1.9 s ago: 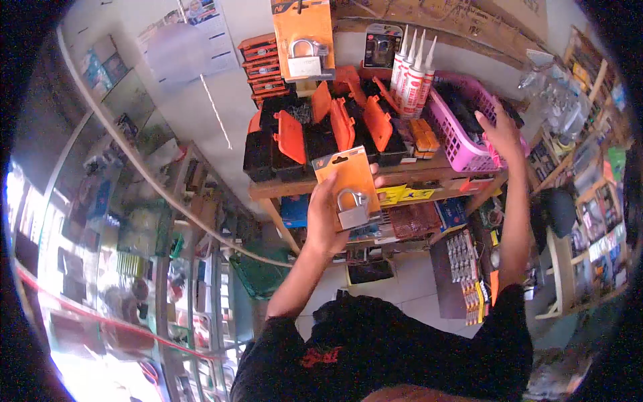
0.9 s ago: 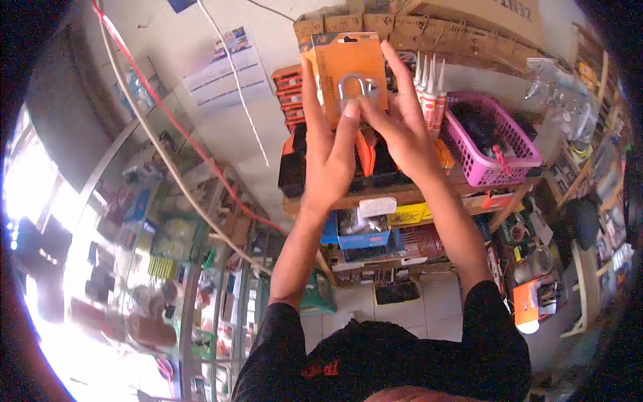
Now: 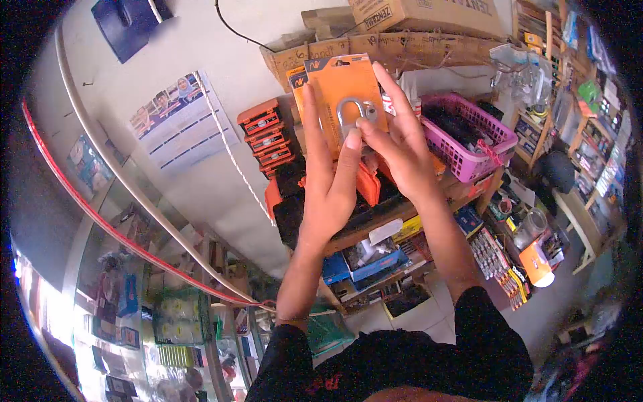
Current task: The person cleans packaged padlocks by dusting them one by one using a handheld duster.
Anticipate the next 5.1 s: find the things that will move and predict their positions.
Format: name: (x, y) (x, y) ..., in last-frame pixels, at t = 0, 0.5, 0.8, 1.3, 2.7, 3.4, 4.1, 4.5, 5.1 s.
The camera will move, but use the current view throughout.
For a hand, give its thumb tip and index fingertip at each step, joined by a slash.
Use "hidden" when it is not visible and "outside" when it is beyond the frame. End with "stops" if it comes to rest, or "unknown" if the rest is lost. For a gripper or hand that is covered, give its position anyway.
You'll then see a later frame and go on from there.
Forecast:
orange-carded padlock pack: (347, 103) (340, 122) (328, 112) (328, 106) stops
left hand: (357, 137)/(312, 90) (344, 151)/(310, 111) (330, 137)/(300, 107) (335, 134)/(305, 108) (483, 150)/(480, 141) (481, 138)/(472, 123) (486, 160)/(470, 141) (481, 162)/(465, 141) (479, 161)/(467, 145)
right hand: (366, 127)/(380, 74) (354, 142)/(368, 96) (340, 134)/(352, 91) (360, 145)/(372, 103) (542, 128)/(538, 131) (527, 135)/(522, 129) (461, 146)/(451, 136) (466, 147)/(453, 130) (462, 155)/(444, 134)

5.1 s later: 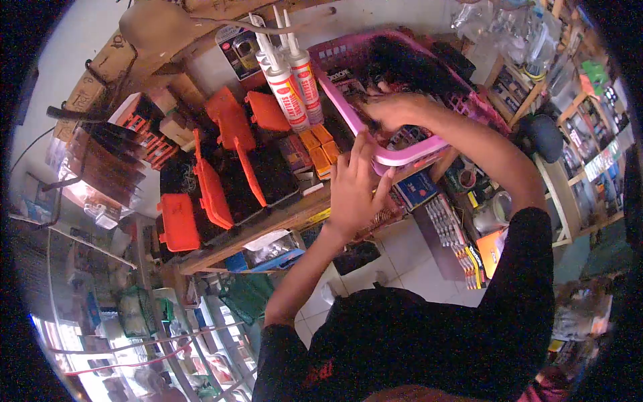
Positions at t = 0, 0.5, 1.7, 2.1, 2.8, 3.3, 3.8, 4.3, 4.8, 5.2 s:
red HONA padlock pack: hidden hidden (426, 107) (411, 74) (401, 213) (372, 260) (317, 269) (313, 259) (309, 250) (287, 286)
black feather duster with pink handle: (414, 66) (414, 66) (414, 66) (414, 66) (414, 66) (416, 70) (443, 138) (333, 282) (328, 290) (333, 281)
left hand: (390, 172)/(370, 141) (397, 170)/(374, 139) (404, 170)/(374, 137) (401, 177)/(366, 143) (405, 222)/(425, 197) (363, 262)/(390, 240) (280, 273)/(321, 255) (279, 268)/(312, 268) (272, 267)/(301, 268) (261, 264)/(289, 262)
right hand: (384, 135)/(357, 101) (389, 137)/(362, 95) (415, 107)/(432, 96) (417, 95)/(414, 64) (440, 249)/(430, 198) (480, 100)/(484, 95) (467, 253)/(464, 234) (361, 345)/(364, 335) (361, 343)/(358, 334) (365, 338)/(364, 334)

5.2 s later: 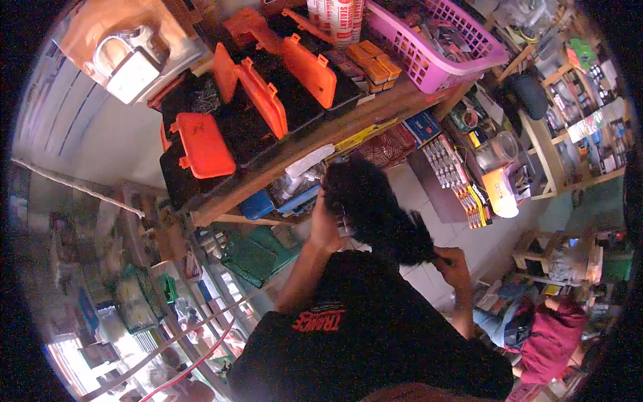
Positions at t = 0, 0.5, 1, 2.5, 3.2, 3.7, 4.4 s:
red HONA padlock pack: (340, 213) (344, 198) (351, 196) (436, 49) (438, 48) (439, 51) (460, 68)
black feather duster with pink handle: (374, 209) (394, 197) (407, 191) (418, 166) (419, 166) (434, 163) (435, 158)
left hand: (323, 180)/(351, 176) (320, 180)/(351, 177) (330, 178)/(358, 179) (390, 12)/(455, 27) (394, 12)/(453, 25) (401, 13)/(457, 29) (430, 30)/(472, 48)
right hand: (435, 257)/(431, 253) (440, 250)/(435, 243) (435, 252)/(435, 256) (449, 236)/(444, 236) (442, 240)/(443, 244) (442, 240)/(439, 246) (434, 229)/(429, 232)

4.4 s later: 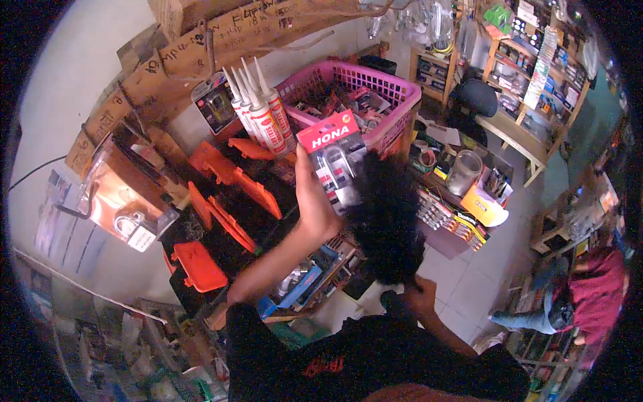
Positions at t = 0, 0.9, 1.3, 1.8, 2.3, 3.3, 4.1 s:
red HONA padlock pack: (335, 161) (343, 181) (356, 185) (355, 195) (365, 207) (367, 220) (375, 220)
black feather duster with pink handle: (387, 219) (393, 201) (408, 187) (407, 188) (415, 203) (409, 205) (435, 190)
left hand: (300, 148)/(341, 137) (325, 153)/(369, 152) (332, 157)/(376, 164) (338, 164)/(376, 174) (353, 163)/(387, 188) (356, 170)/(392, 188) (358, 172)/(395, 196)
right hand: (406, 278)/(404, 281) (422, 267)/(423, 267) (433, 256)/(435, 258) (437, 256)/(442, 259) (442, 253)/(450, 255) (446, 258)/(449, 258) (480, 250)/(482, 250)

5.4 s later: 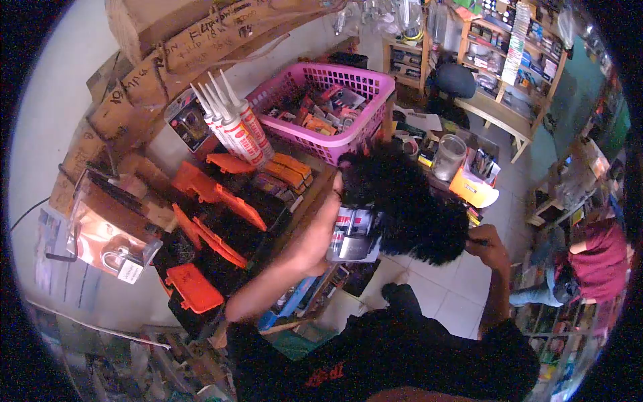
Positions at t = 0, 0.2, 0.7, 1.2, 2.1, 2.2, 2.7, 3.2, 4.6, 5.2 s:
red HONA padlock pack: (355, 229) (356, 225) (359, 229) (355, 242) (356, 210) (354, 209) (351, 231) (347, 230) (345, 202) (352, 220)
black feather duster with pink handle: (407, 204) (409, 206) (409, 208) (409, 209) (422, 215) (422, 214) (401, 202) (410, 192) (410, 199) (406, 198)
left hand: (333, 178)/(370, 187) (337, 182)/(370, 201) (351, 186)/(368, 205) (360, 196)/(371, 200) (324, 177)/(366, 193) (324, 174)/(365, 189) (327, 177)/(367, 190) (324, 173)/(369, 182) (320, 169)/(353, 180) (332, 174)/(366, 190)
right hand: (467, 245)/(478, 248) (466, 250)/(478, 251) (464, 251)/(479, 252) (468, 250)/(482, 249) (473, 249)/(484, 252) (473, 249)/(485, 252) (464, 241)/(477, 245) (476, 223)/(476, 219) (454, 235)/(458, 236) (461, 232)/(464, 231)

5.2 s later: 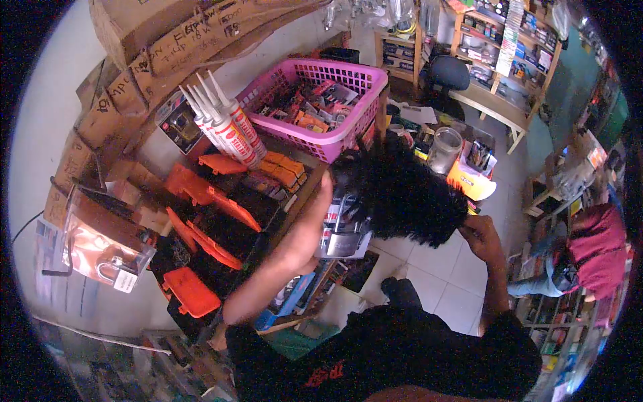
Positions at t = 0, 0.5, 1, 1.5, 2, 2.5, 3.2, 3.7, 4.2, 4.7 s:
red HONA padlock pack: (345, 221) (346, 214) (338, 218) (329, 195) (334, 197) (336, 205) (336, 204) (345, 229) (331, 199) (311, 203)
black feather duster with pink handle: (402, 194) (394, 198) (384, 205) (391, 211) (400, 216) (417, 195) (412, 186) (400, 181) (435, 176) (392, 192)
left hand: (323, 175)/(359, 189) (315, 173)/(356, 181) (306, 174)/(347, 179) (292, 166)/(338, 175) (304, 165)/(344, 180) (308, 172)/(347, 183) (310, 175)/(345, 180) (324, 181)/(347, 179) (286, 166)/(341, 171) (279, 179)/(325, 178)
right hand: (459, 228)/(461, 227) (453, 237)/(450, 232) (441, 250)/(436, 242) (431, 260)/(432, 257) (436, 258)/(444, 261) (462, 229)/(462, 224) (460, 215)/(462, 214) (458, 226)/(460, 223) (464, 225)/(468, 228) (435, 228)/(447, 235)

